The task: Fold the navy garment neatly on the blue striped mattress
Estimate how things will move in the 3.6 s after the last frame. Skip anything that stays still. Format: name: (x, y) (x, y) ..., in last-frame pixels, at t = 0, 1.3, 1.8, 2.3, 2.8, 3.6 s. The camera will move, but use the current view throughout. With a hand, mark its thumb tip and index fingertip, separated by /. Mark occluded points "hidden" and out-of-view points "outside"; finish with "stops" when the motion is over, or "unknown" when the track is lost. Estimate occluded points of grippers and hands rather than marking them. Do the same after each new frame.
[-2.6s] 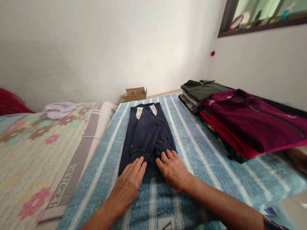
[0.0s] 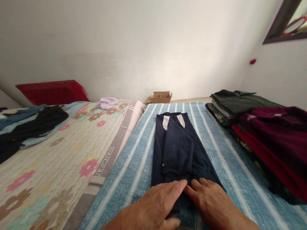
left hand: (174, 227)/(186, 185) (155, 145)/(157, 145) (157, 138)/(156, 137) (156, 138)/(156, 139) (152, 135)/(154, 138) (157, 136)/(157, 139)
right hand: (198, 198)/(182, 189) (194, 198)/(178, 193) (187, 204)/(178, 194) unknown

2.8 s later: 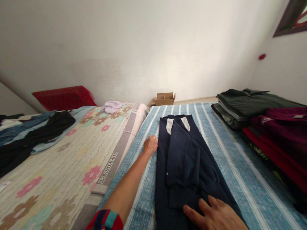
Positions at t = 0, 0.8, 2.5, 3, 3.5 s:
navy sweatshirt with white patches: (186, 167) (186, 167) (185, 166) (188, 161) (187, 155)
right hand: (194, 221)/(185, 207) (195, 221)/(185, 207) (191, 215)/(183, 205) (197, 214)/(189, 205) (196, 208)/(193, 204)

